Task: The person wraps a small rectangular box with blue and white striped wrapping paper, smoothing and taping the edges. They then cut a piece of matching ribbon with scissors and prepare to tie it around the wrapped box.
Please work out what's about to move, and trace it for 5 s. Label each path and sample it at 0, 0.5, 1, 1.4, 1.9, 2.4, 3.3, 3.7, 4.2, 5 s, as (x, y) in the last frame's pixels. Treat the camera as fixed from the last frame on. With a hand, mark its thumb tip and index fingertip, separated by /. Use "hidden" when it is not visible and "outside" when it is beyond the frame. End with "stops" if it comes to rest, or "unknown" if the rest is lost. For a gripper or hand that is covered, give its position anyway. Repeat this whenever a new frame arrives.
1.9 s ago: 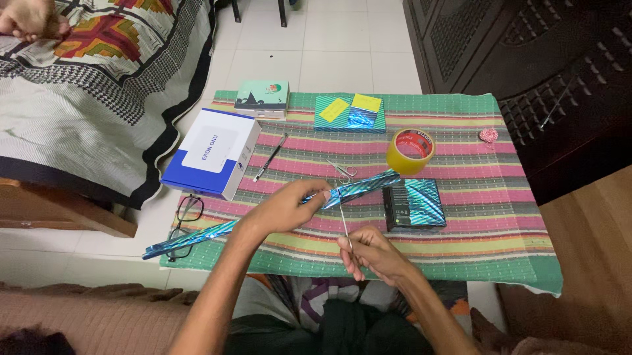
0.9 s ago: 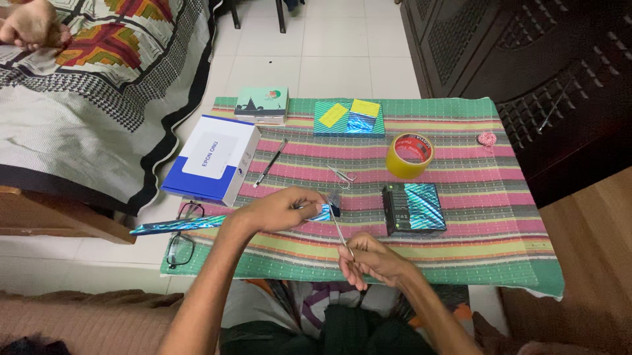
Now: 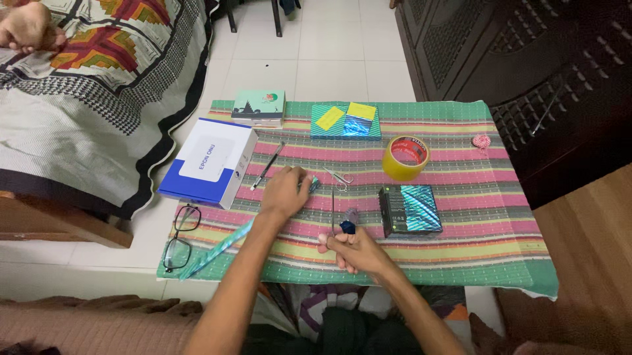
small piece of blue and silver foil wrapping paper: (349, 222) (348, 217) (347, 212) (352, 201) (322, 188) (327, 197) (331, 220) (329, 222) (328, 220) (325, 217)
metal scissors: (333, 223) (328, 201) (328, 207) (329, 202) (325, 212) (319, 227) stops
left hand: (309, 176)/(303, 175) (359, 232)/(338, 218) (335, 227)/(327, 218) (346, 214)/(343, 215) (316, 200)/(310, 199) (315, 209)/(313, 207) (315, 225)/(327, 218) (323, 228)/(316, 220) (304, 218)/(306, 219) (284, 216)/(298, 216)
right hand: (323, 238)/(323, 252) (335, 247)/(338, 253) (333, 242)/(335, 254) (336, 240)/(334, 247) (332, 243)/(335, 245) (338, 234)/(337, 228) (350, 226)/(348, 221) (344, 230)/(353, 218) (346, 232)/(350, 226) (350, 227)/(356, 217)

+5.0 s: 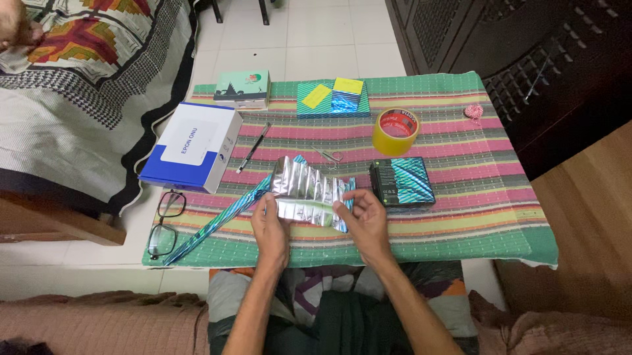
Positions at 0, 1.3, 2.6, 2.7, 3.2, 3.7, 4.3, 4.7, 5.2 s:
small piece of blue and silver foil wrapping paper: (311, 196) (321, 204) (333, 207) (336, 208) (339, 207) (344, 208) (348, 209) stops
left hand: (268, 196)/(283, 197) (280, 195)/(281, 195) stops
right hand: (337, 205)/(343, 195) (363, 215)/(364, 196) (388, 222)/(389, 211) (395, 222)/(395, 211) (396, 220)/(400, 212) (417, 222)/(418, 210) (421, 222)/(423, 211) (428, 223)/(430, 212) (422, 218)/(431, 215)

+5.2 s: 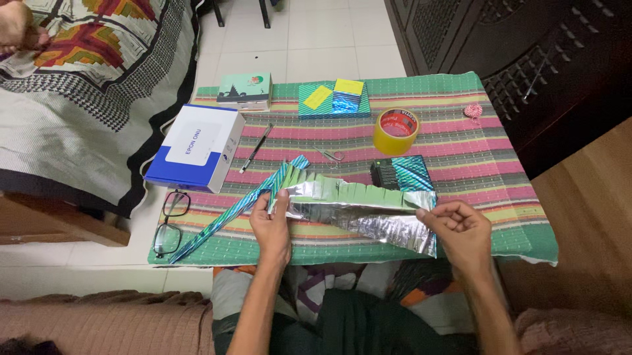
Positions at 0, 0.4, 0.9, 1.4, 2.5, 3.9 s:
small piece of blue and silver foil wrapping paper: (354, 208) (357, 209) (361, 209) (354, 210) (379, 216) (355, 227)
left hand: (283, 193)/(286, 195) (284, 192)/(288, 193) (285, 193)/(288, 192) (284, 194)/(287, 192) (293, 196)/(293, 190) (302, 211)/(300, 191)
right hand: (424, 216)/(432, 213) (437, 219)/(444, 213) (449, 216)/(448, 206) (432, 220)/(439, 208) (469, 233)/(474, 222) (377, 196)/(432, 162)

